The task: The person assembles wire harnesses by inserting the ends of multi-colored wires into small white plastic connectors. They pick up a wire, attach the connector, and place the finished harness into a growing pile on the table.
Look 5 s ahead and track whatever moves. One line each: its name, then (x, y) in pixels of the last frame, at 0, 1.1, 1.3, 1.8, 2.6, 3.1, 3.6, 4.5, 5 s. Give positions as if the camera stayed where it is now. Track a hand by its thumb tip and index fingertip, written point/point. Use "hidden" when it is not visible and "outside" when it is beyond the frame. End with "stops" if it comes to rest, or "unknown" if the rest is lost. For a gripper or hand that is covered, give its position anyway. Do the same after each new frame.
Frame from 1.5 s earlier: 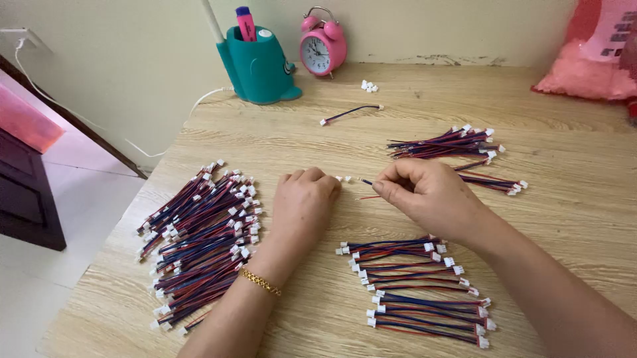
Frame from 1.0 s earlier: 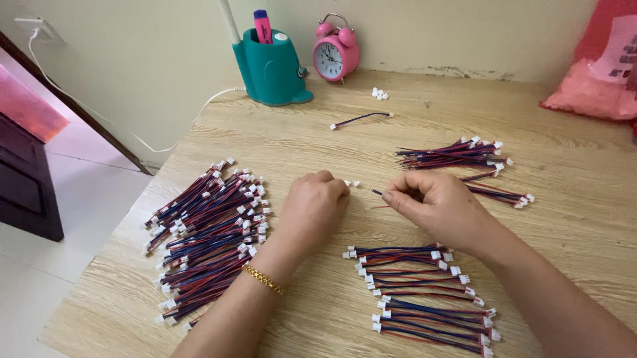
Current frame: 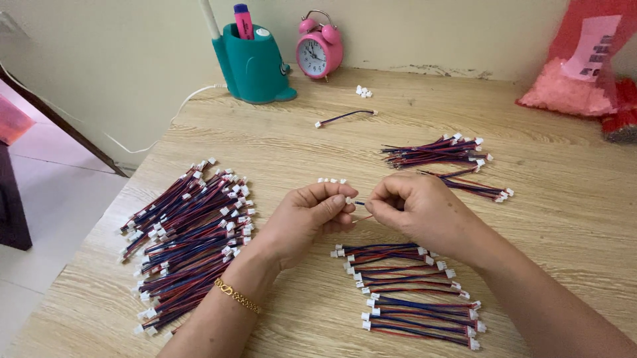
red, blue and black wire harness: (368, 206) (370, 207) (370, 208) (370, 207) (380, 209) (383, 207) (371, 202) (372, 201) (367, 199)
left hand: (343, 197)/(353, 193) (346, 201)/(355, 196) (345, 201)/(353, 197) (347, 201)/(355, 197) (356, 211)/(363, 206) (348, 200)/(355, 197) stops
right hand: (372, 208)/(374, 214) (372, 209)/(379, 217) (373, 208)/(380, 216) (372, 208)/(380, 218) (370, 209)/(375, 218) (363, 212)/(361, 214) (369, 211)/(384, 213) (376, 206)/(389, 212) (371, 197)/(372, 207)

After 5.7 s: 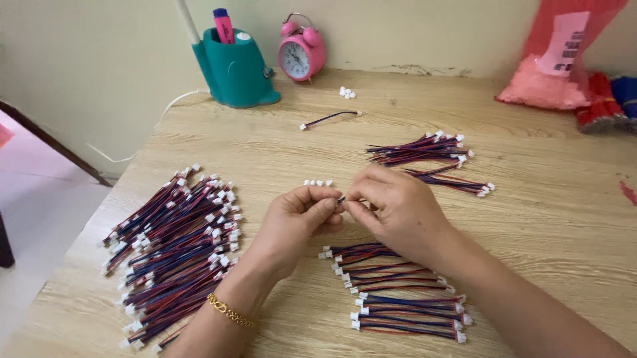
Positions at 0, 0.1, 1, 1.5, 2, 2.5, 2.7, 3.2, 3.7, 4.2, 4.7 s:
red, blue and black wire harness: (345, 200) (348, 199) (363, 233) stops
small white plastic connector: (337, 202) (335, 199) (334, 246) stops
red, blue and black wire harness: hidden hidden (433, 164) (372, 189) (339, 222) (333, 223) (352, 205) (349, 214) (351, 202) stops
left hand: (333, 202)/(339, 196) (332, 202)/(336, 193) (346, 219)/(348, 227) (348, 208)/(342, 183) (357, 225)/(359, 224) (353, 219)/(353, 227) (332, 209)/(333, 218) (338, 213)/(345, 216) (332, 202)/(338, 202) (341, 207)/(344, 208) (339, 203)/(342, 201)
right hand: (349, 200)/(351, 206) (347, 202)/(350, 204) (468, 160)/(456, 163) (390, 196)/(383, 185) (364, 223)/(358, 218) (363, 223)/(366, 224) (391, 202)/(397, 213) (351, 211)/(353, 214) (366, 205)/(366, 214) (354, 201)/(352, 212) (357, 198)/(355, 205)

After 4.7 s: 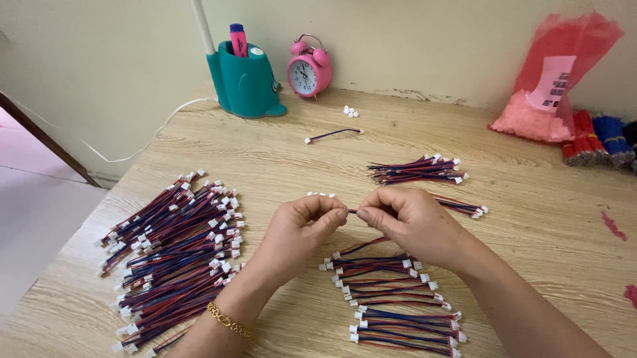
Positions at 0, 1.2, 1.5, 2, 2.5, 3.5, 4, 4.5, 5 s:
red, blue and black wire harness: (353, 211) (356, 209) (357, 207) (365, 204) (355, 214) stops
small white plastic connector: (331, 195) (331, 195) (331, 195) (332, 201) (334, 208) (341, 217) stops
left hand: (344, 213)/(346, 212) (310, 192)/(315, 188) (313, 204)/(316, 193) (332, 197)/(331, 197) (334, 215)/(337, 204) (338, 216)/(343, 218) (341, 214)/(342, 214) (342, 214)/(344, 216) (339, 211)/(339, 212)
right hand: (362, 209)/(360, 215) (359, 211)/(355, 213) (363, 209)/(357, 212) (369, 204)/(367, 208) (358, 215)/(356, 221) (354, 217)/(353, 228) (357, 215)/(357, 224) stops

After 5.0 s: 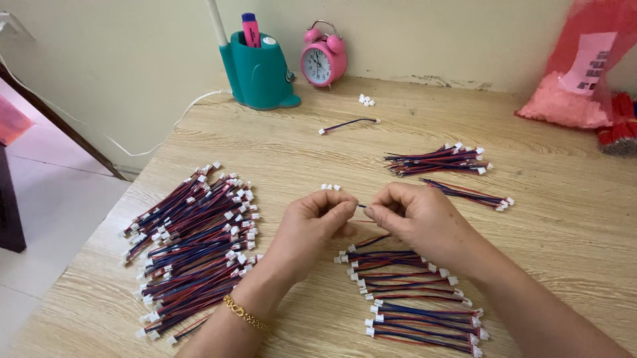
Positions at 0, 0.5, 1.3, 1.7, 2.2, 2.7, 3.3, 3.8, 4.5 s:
right hand: (373, 209)/(372, 213) (371, 213)/(372, 217) (373, 215)/(372, 220) (376, 215)/(376, 221) (377, 214)/(379, 221) (376, 214)/(378, 223) (373, 216)/(374, 225) (374, 210)/(371, 218) (365, 217)/(368, 222)

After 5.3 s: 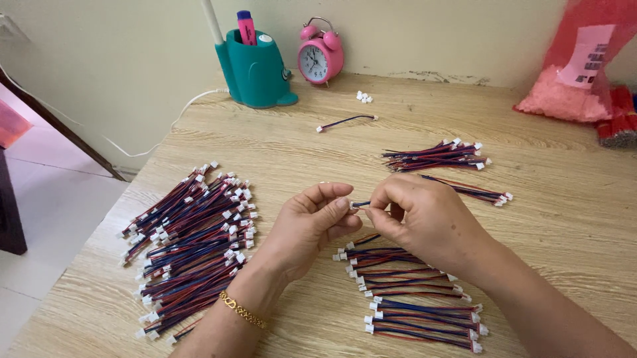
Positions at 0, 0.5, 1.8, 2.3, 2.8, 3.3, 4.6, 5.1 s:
red, blue and black wire harness: (369, 205) (366, 206) (386, 231) (378, 235) stops
small white plastic connector: (351, 205) (354, 206) hidden hidden (348, 248) stops
red, blue and black wire harness: hidden hidden (462, 180) (462, 174) (455, 159) (362, 217) (364, 216) (365, 205)
left hand: (346, 201)/(349, 192) (348, 203)/(350, 192) (375, 245)/(381, 236) (370, 242)/(376, 234) (352, 207)/(355, 187) (369, 219)/(374, 219) (360, 219)/(364, 223) (356, 206)/(357, 206)
right hand: (376, 211)/(380, 218) (368, 207)/(375, 217) (490, 190)/(488, 181) (504, 170)/(496, 165) (487, 155)/(477, 142) (374, 214)/(365, 212) (368, 212)/(366, 223) (378, 203)/(372, 209)

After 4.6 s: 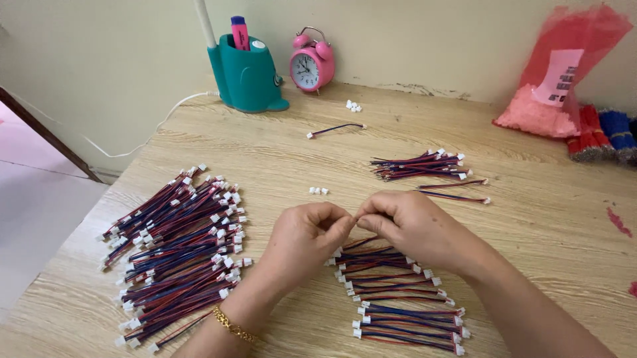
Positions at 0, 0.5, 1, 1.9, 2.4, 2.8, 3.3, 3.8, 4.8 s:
red, blue and black wire harness: (354, 220) (356, 209) (354, 208) (363, 205) (363, 206) (359, 211) stops
small white plastic connector: (324, 191) (324, 191) (324, 191) (331, 199) (336, 203) (345, 208) stops
left hand: (351, 223)/(354, 227) (347, 210)/(348, 211) (344, 208)/(344, 211) (324, 191)/(325, 187) (334, 212)/(334, 202) (345, 217)/(346, 209) (344, 210)/(344, 211) (344, 211)/(344, 210) (339, 206)/(343, 206)
right hand: (359, 216)/(357, 227) (369, 208)/(363, 214) (361, 206)/(354, 209) (370, 210)/(365, 212) (367, 209)/(366, 212) (363, 210)/(362, 217) stops

